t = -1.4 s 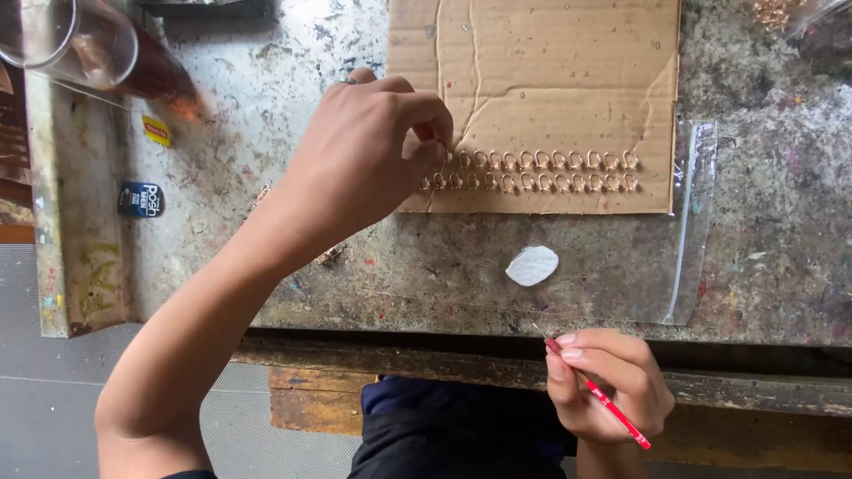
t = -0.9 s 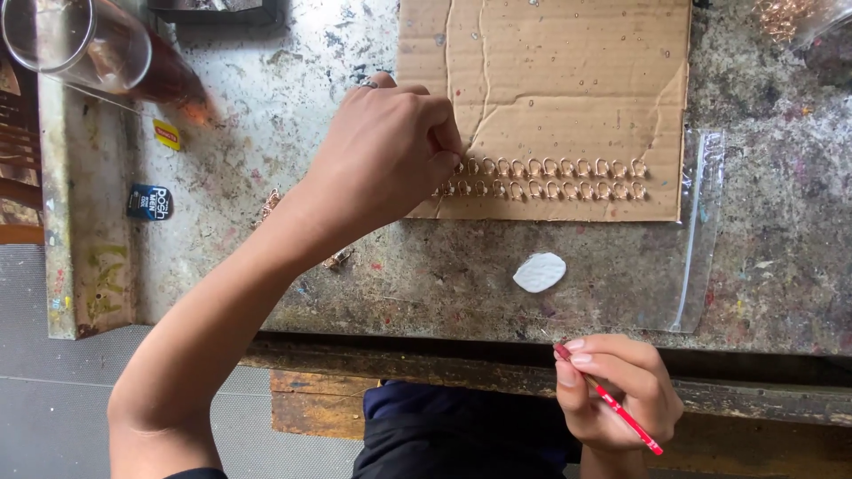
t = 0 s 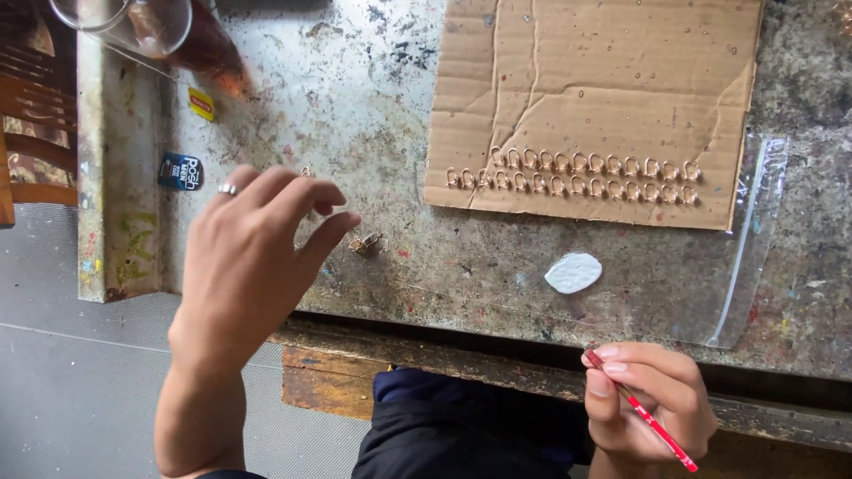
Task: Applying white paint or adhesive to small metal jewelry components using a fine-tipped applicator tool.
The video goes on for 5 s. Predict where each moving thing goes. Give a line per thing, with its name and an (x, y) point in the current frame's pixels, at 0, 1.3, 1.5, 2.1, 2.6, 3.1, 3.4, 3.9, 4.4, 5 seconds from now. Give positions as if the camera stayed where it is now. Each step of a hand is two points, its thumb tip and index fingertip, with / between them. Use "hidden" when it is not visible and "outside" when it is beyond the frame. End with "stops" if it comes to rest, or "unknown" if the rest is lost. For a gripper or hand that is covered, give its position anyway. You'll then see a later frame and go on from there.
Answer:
red fine-tipped applicator: (639, 408) (641, 340) (639, 339) (639, 337) (645, 340) (549, 380) (547, 380) (551, 383) (553, 392) (552, 391)
rose-gold U-shaped earring clip: hidden (491, 378) (490, 373) (486, 360) (483, 350) (482, 330) (480, 330) (479, 333) (364, 205) (366, 200)
left hand: (356, 223)/(330, 205) (503, 393)/(480, 377) (498, 385)/(489, 378) (480, 351)/(480, 352) (475, 344)/(473, 342) (468, 324)/(466, 320) (464, 324)/(465, 320) (465, 327)/(463, 322) (359, 199)/(353, 202) (370, 246)/(362, 240)
right hand: (599, 372)/(617, 371) (616, 298)/(628, 319) (612, 295)/(625, 317) (612, 295)/(625, 314) (619, 304)/(636, 323) (509, 357)/(513, 364) (506, 345)/(517, 351) (508, 347)/(521, 352) (515, 355)/(525, 359) (513, 355)/(523, 361)

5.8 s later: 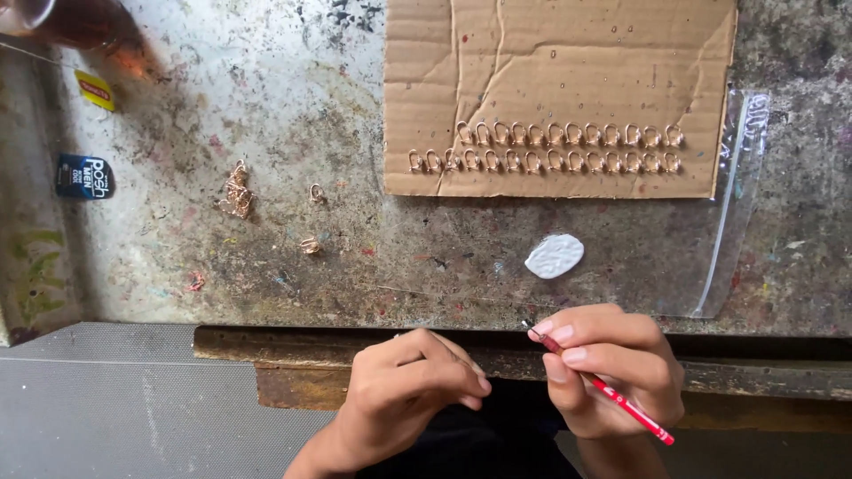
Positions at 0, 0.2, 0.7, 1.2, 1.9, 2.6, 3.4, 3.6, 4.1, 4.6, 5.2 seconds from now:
red fine-tipped applicator: (599, 383) (599, 382) (598, 381) (578, 390) (549, 380) (540, 375) stops
rose-gold U-shaped earring clip: (440, 353) (468, 379) (466, 359) (464, 339) (464, 329) stops
left hand: (470, 387)/(480, 390) (476, 384)/(463, 373) (475, 373)/(462, 360) (446, 337)/(457, 340) (450, 325)/(448, 324) stops
right hand: (554, 354)/(576, 356) (556, 352)/(575, 354) (554, 351)/(573, 354) (533, 363)/(544, 370) (498, 344)/(510, 355) (490, 348)/(504, 349) stops

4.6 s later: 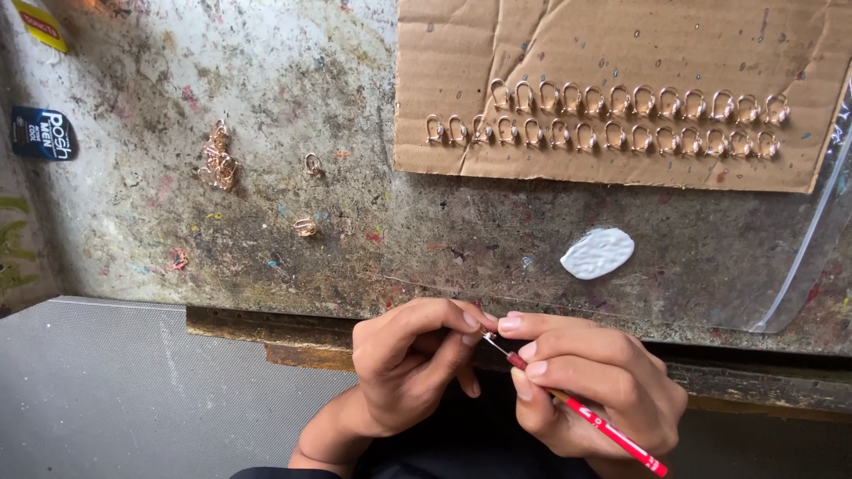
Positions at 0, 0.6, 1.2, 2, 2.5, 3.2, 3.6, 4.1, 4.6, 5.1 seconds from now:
red fine-tipped applicator: (580, 408) (576, 407) (578, 406) (576, 406) (686, 356) (679, 350) (624, 407) (572, 396) stops
right hand: (520, 366)/(537, 368) (518, 365)/(531, 367) (520, 368)/(537, 368) (517, 366)/(536, 367) (633, 296)/(657, 314) (625, 283)/(643, 307) (561, 377)/(571, 379) (515, 351)/(527, 357) stops

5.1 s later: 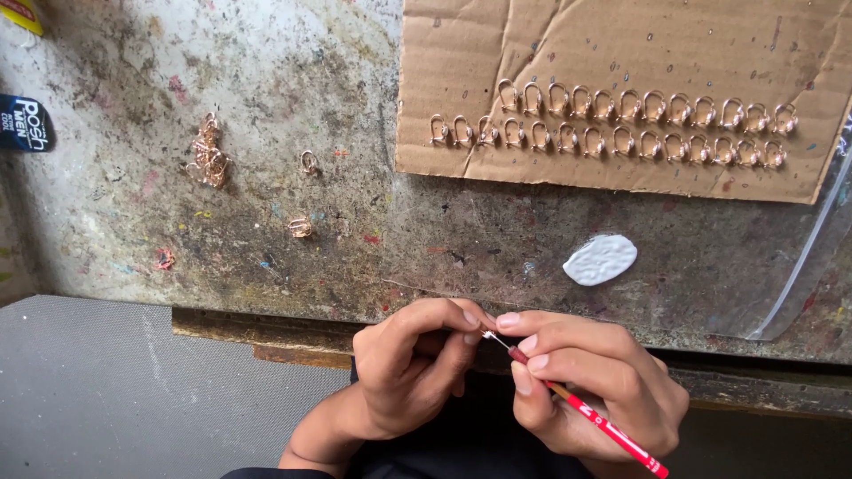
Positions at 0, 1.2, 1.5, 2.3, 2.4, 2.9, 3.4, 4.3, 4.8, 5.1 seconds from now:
red fine-tipped applicator: (582, 407) (580, 408) (576, 407) (569, 406) stops

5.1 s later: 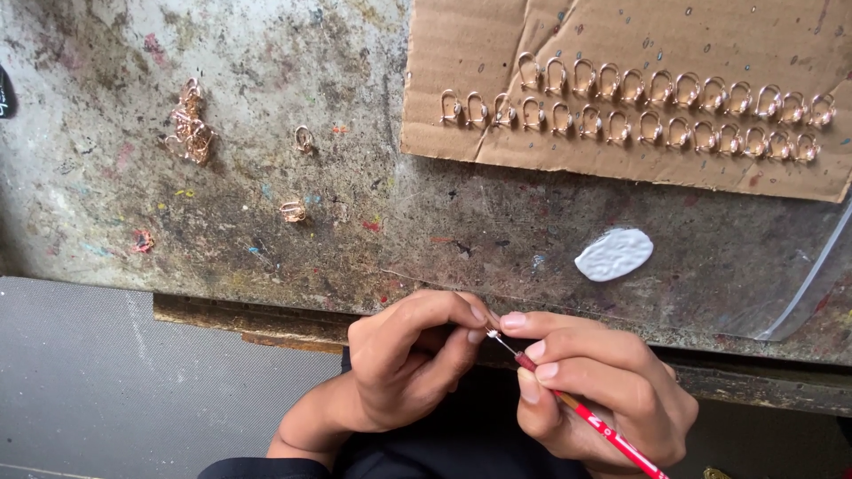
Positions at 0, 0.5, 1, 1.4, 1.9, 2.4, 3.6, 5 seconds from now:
red fine-tipped applicator: (583, 411) (581, 411) (582, 409) (584, 411) (586, 410) (587, 407) (701, 478) (671, 442)
rose-gold U-shaped earring clip: (491, 333) (495, 331) (493, 333) (492, 335) (492, 336) (494, 337) (476, 395) (514, 73)
left hand: (474, 326)/(475, 319) (476, 327)/(477, 321) (474, 326)/(475, 322) (476, 328)/(473, 320) (477, 329)/(474, 322) (475, 328)/(478, 324) (452, 387)/(452, 387) (497, 38)/(504, 50)
right hand: (528, 370)/(546, 370) (522, 367)/(545, 367) (526, 371)/(547, 371) (529, 372)/(547, 371) (528, 369)/(550, 369) (526, 371)/(550, 368) (660, 445)/(683, 450) (625, 396)/(649, 408)

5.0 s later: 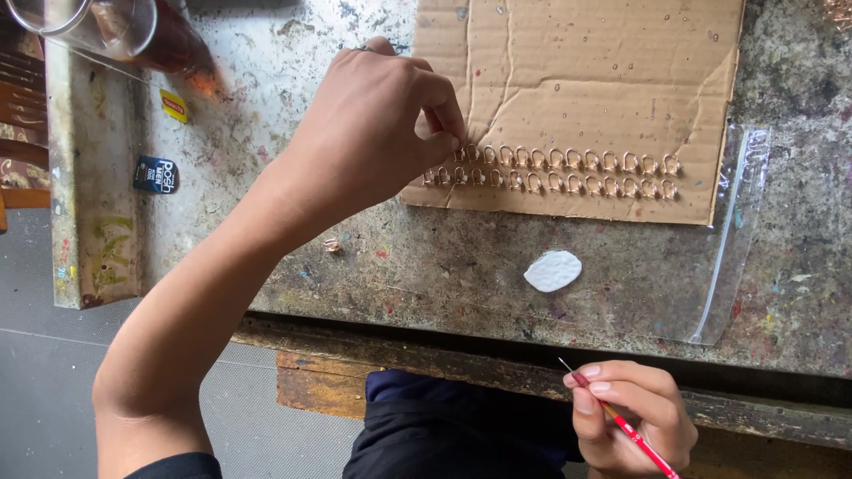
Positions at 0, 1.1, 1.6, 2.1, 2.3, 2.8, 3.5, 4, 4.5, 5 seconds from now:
rose-gold U-shaped earring clip: (332, 245) (332, 245) (332, 245) (332, 245) (332, 245) (332, 245) hidden hidden (342, 239) (368, 324)
left hand: (451, 135)/(456, 140) (458, 142)/(456, 135) (453, 132)/(461, 135) (445, 129)/(465, 134) (450, 136)/(465, 133) (458, 133)/(462, 133) (353, 264)/(333, 220) (338, 232)/(339, 224) (324, 243)/(312, 215) (357, 318)/(359, 319)
right hand: (580, 383)/(600, 392) (581, 380)/(599, 389) (585, 382)/(603, 389) (588, 383)/(604, 389) (588, 383)/(604, 389) (587, 382)/(605, 387) (592, 384)/(608, 388) (593, 380)/(611, 386) (590, 377)/(609, 384) (585, 365)/(608, 386)

